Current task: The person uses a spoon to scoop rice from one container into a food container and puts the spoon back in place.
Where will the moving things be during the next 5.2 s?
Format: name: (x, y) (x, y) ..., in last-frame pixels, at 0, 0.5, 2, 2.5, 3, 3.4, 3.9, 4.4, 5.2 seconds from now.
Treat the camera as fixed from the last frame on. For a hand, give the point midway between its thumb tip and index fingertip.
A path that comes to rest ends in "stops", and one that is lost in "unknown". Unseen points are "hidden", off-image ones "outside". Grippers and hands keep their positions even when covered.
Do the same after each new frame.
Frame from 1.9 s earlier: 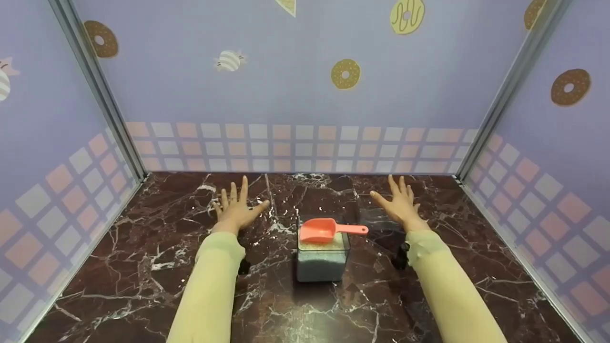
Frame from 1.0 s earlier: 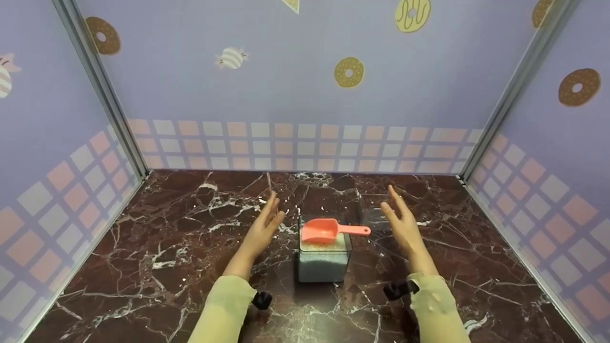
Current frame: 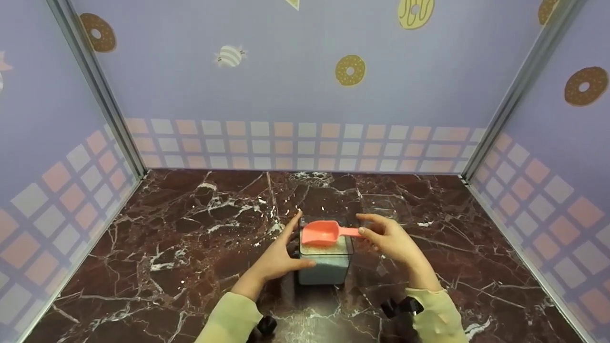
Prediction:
orange plastic scoop: (331, 232) (333, 231) (329, 234) (344, 224) (353, 224) (350, 230) (343, 235) (341, 234) (337, 235)
right hand: (354, 218) (355, 222) (353, 221) (369, 209) (373, 210) (363, 217) (358, 220) (359, 219) (354, 219)

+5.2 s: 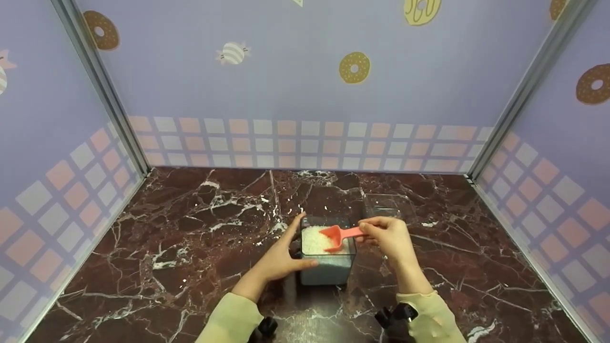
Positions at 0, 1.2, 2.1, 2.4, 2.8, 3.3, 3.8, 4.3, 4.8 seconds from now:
orange plastic scoop: (339, 235) (339, 231) (357, 218) (381, 205) (394, 208) (401, 211) (406, 210) (404, 209) (401, 205)
right hand: (357, 220) (361, 220) (378, 212) (404, 205) (418, 208) (424, 209) (425, 205) (413, 202) (418, 199)

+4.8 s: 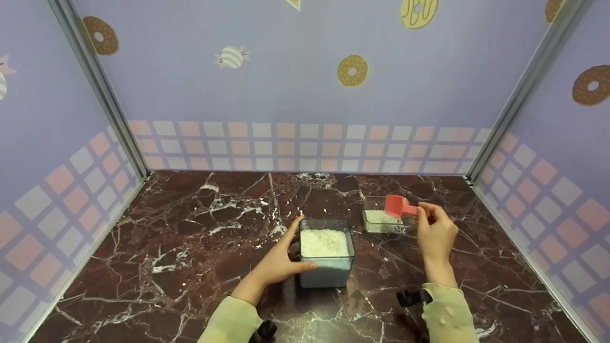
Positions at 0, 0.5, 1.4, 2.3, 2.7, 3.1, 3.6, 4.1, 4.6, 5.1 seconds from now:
orange plastic scoop: (400, 207) (393, 203) (354, 226) (343, 240) (342, 239) (339, 239) (337, 238) (338, 235) (339, 232) (345, 226)
right hand: (417, 201) (418, 197) (375, 212) (357, 224) (361, 223) (358, 222) (356, 222) (359, 221) (361, 221) (368, 218)

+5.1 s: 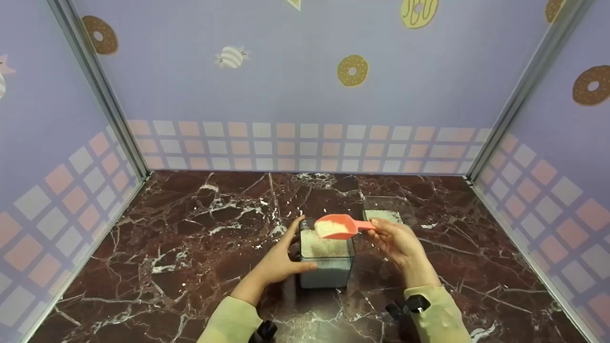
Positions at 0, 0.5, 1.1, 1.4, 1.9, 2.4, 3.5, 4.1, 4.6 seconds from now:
orange plastic scoop: (345, 226) (376, 211) (401, 212) (406, 214) (415, 213) (414, 209) (343, 237) stops
right hand: (368, 218) (401, 208) (426, 210) (429, 210) (434, 207) (425, 204) (366, 220) (366, 223) (364, 226)

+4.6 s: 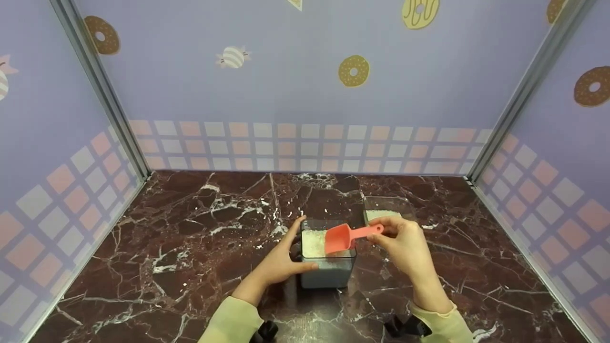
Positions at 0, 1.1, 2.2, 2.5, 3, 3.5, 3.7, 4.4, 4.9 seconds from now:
orange plastic scoop: (347, 236) (334, 239) (341, 230) (345, 226) (377, 209) (400, 205) stops
right hand: (365, 226) (351, 228) (362, 224) (365, 221) (401, 209) (424, 208) (424, 208) (419, 207) (412, 204)

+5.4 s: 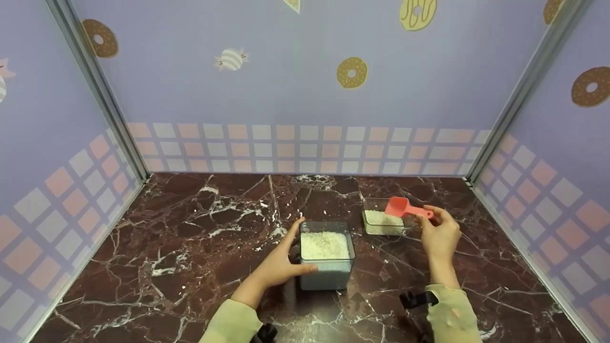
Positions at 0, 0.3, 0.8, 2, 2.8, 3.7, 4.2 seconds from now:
orange plastic scoop: (405, 208) (406, 205) (400, 195) (345, 226) (342, 231) (334, 236) (333, 238)
right hand: (419, 206) (423, 207) (422, 202) (348, 214) (350, 217) (350, 224) (351, 225)

